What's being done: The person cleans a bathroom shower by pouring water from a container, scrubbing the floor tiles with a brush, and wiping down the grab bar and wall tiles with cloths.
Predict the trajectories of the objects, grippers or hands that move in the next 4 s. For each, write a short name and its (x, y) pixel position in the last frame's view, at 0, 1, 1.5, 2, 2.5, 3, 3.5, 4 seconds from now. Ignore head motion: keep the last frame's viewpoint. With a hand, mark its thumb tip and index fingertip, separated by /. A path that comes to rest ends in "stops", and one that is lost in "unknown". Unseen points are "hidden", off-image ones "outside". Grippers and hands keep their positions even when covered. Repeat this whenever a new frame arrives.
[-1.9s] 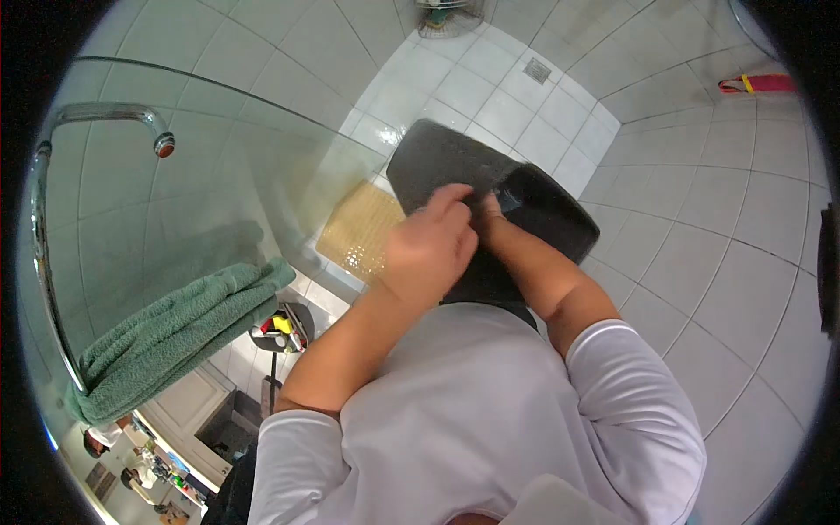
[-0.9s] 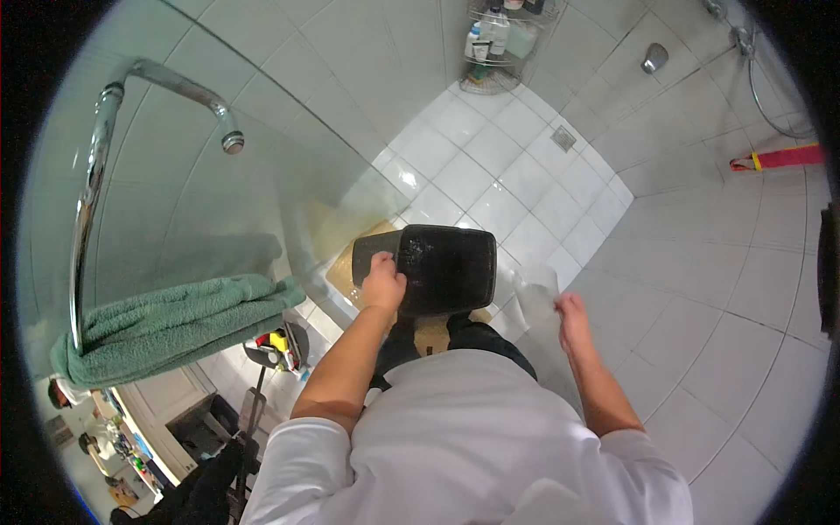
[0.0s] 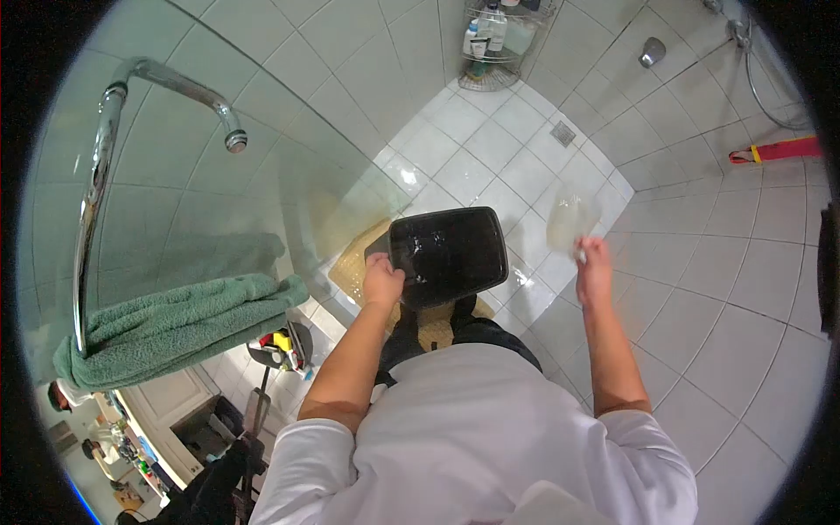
black plastic bin: (442, 257) (446, 264) (446, 271) (425, 277) (423, 272) (426, 269) (430, 267) (433, 272)
clear plastic measuring jug: (571, 224) (547, 215) (556, 273) (453, 191) (505, 86) (492, 157) (524, 214) (483, 103)
left hand: (398, 268)/(389, 272) (394, 273)/(387, 276) (398, 276)/(390, 277) (378, 289)/(371, 290) (374, 296)/(365, 297) (377, 287)/(368, 288) (381, 284)/(373, 285) (383, 291)/(374, 292)
right hand: (585, 240)/(584, 241) (556, 230)/(555, 231) (560, 290)/(566, 291) (476, 183)/(470, 184) (495, 91)/(496, 95) (489, 179)/(494, 182) (517, 236)/(519, 237) (517, 95)/(511, 96)

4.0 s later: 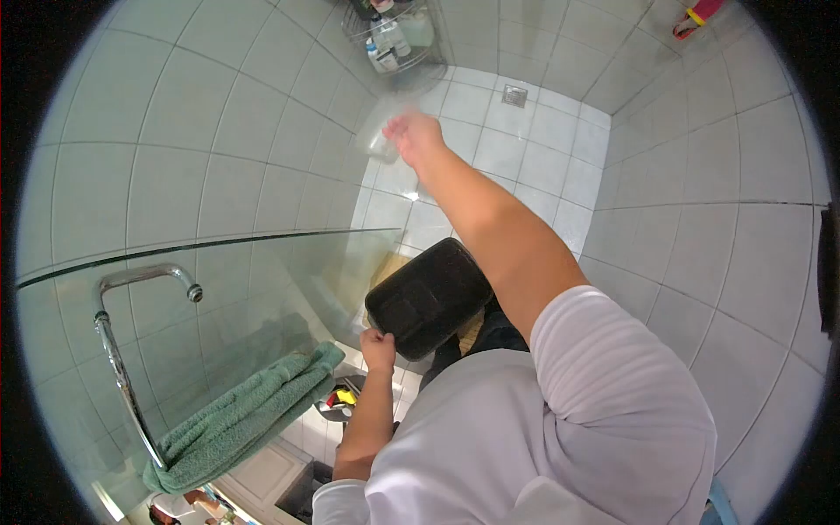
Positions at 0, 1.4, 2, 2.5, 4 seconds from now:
black plastic bin: (428, 298) (450, 280) (449, 287) (437, 277) (444, 285)
clear plastic measuring jug: (383, 133) hidden (463, 280) (618, 158) (638, 151)
left hand: (389, 333)/(382, 338) (429, 321)/(421, 326) (404, 293)/(395, 300) (395, 300)/(389, 307) (405, 306)/(398, 313)
right hand: (409, 106)/(404, 110) (455, 256)/(454, 255) (500, 279)/(504, 282) (634, 147)/(632, 155) (653, 157)/(649, 158)

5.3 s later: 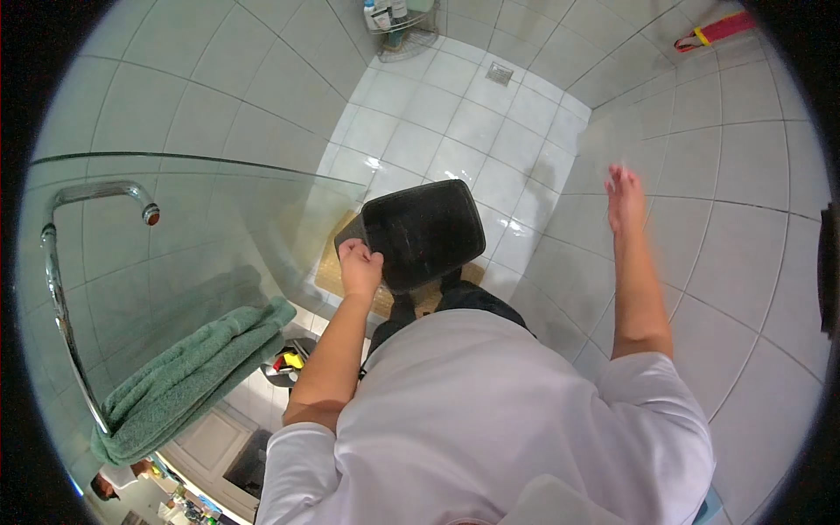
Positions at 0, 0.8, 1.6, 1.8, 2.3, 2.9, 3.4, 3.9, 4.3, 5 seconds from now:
black plastic bin: (419, 235) (418, 243) (398, 242) (388, 245) (390, 235) (473, 148) (467, 29) (440, 16) (449, 98) (388, 209)
clear plastic measuring jug: (609, 151) (575, 149) (382, 133) (361, 69) (488, 152) (516, 239) (496, 153) (486, 139) (537, 174) (451, 120)
left hand: (374, 252)/(367, 257) (372, 257)/(364, 263) (359, 268)/(351, 275) (352, 270)/(345, 277) (352, 244)/(346, 242) (397, 172)/(394, 178) (363, 100)/(360, 123) (380, 107)/(377, 134) (330, 128)/(318, 139) (345, 217)/(336, 223)
right hand: (625, 168)/(620, 166) (587, 166)/(588, 170) (417, 105)/(415, 111) (395, 53)/(394, 51) (492, 153)/(504, 164) (535, 217)/(541, 232) (521, 123)/(530, 139) (507, 115)/(515, 129) (562, 171)/(566, 185) (467, 108)/(467, 118)

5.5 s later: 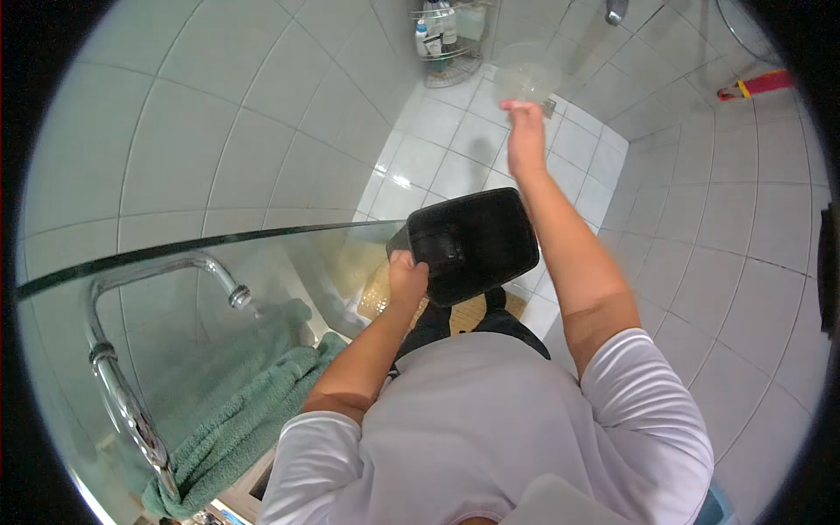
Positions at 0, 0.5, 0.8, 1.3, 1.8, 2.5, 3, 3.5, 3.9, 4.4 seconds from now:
black plastic bin: (469, 245) (440, 272) (434, 273) (450, 266) (440, 271) (471, 264) (471, 268) (471, 269) (465, 273) (459, 273)
clear plastic measuring jug: (524, 81) (382, 143) (422, 72) (421, 89) (416, 103) (544, 145) (597, 312) (614, 206) (486, 196) (456, 107)
left hand: (419, 263)/(413, 268) (420, 275)/(413, 276) (416, 277)/(408, 279) (417, 271)/(410, 272) (419, 276)/(411, 278) (422, 275)/(413, 278) (424, 277)/(414, 281) (431, 283)/(425, 286) (433, 285)/(425, 287) (426, 285)/(418, 288)
right hand: (516, 102)/(506, 103) (395, 121)/(391, 125) (410, 80)/(404, 79) (413, 104)/(404, 109) (435, 82)/(428, 82) (550, 174)/(539, 173) (585, 324)/(589, 326) (619, 221)/(617, 222) (500, 207)/(495, 211) (501, 111)/(503, 111)

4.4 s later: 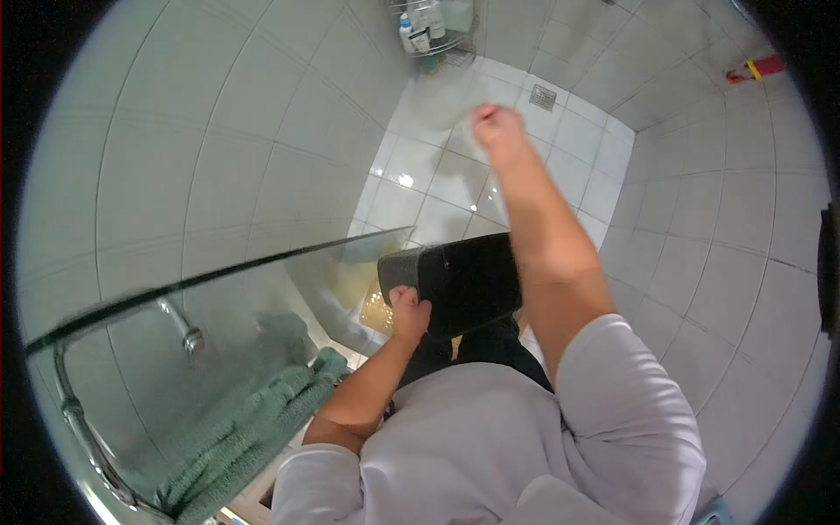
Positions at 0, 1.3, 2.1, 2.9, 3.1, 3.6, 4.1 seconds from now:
black plastic bin: (457, 285) (405, 380) (403, 411) (390, 440) (385, 418) (393, 434) (404, 447)
clear plastic measuring jug: (445, 101) (628, 292) (566, 316) (400, 454) (392, 441) (402, 444) (402, 448)
left hand: (422, 299)/(413, 302) (394, 430)/(390, 430) (395, 453)/(390, 448) (406, 474)/(408, 475) (405, 452)/(408, 454) (423, 459)/(428, 458) (426, 455)/(427, 458)
right hand: (495, 103)/(498, 102) (634, 274)/(639, 272) (568, 318)/(570, 312) (402, 448)/(397, 447) (392, 437)/(389, 436) (333, 428)/(330, 427) (370, 417)/(369, 414)

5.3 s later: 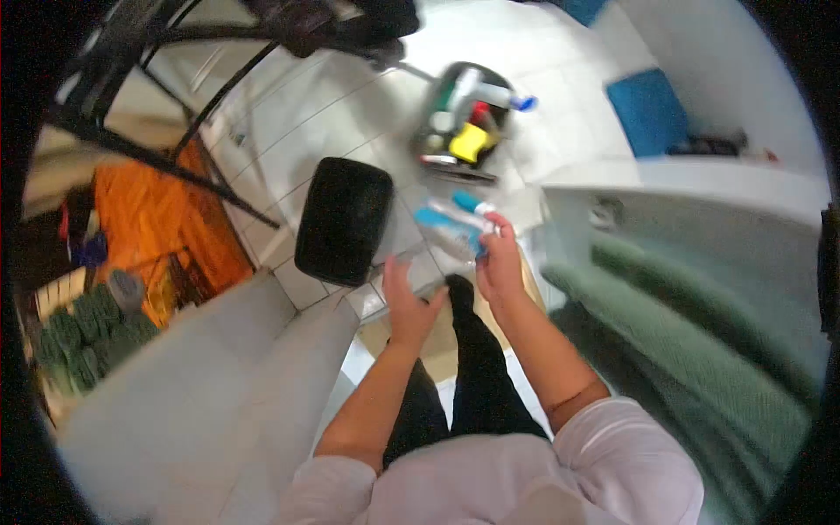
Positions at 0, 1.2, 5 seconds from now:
blue and white scrub brush: (462, 220) (443, 501) hidden
left hand: (443, 286)/(409, 258) outside unknown
right hand: (482, 234)/(487, 212) (449, 507)/(441, 506) unknown

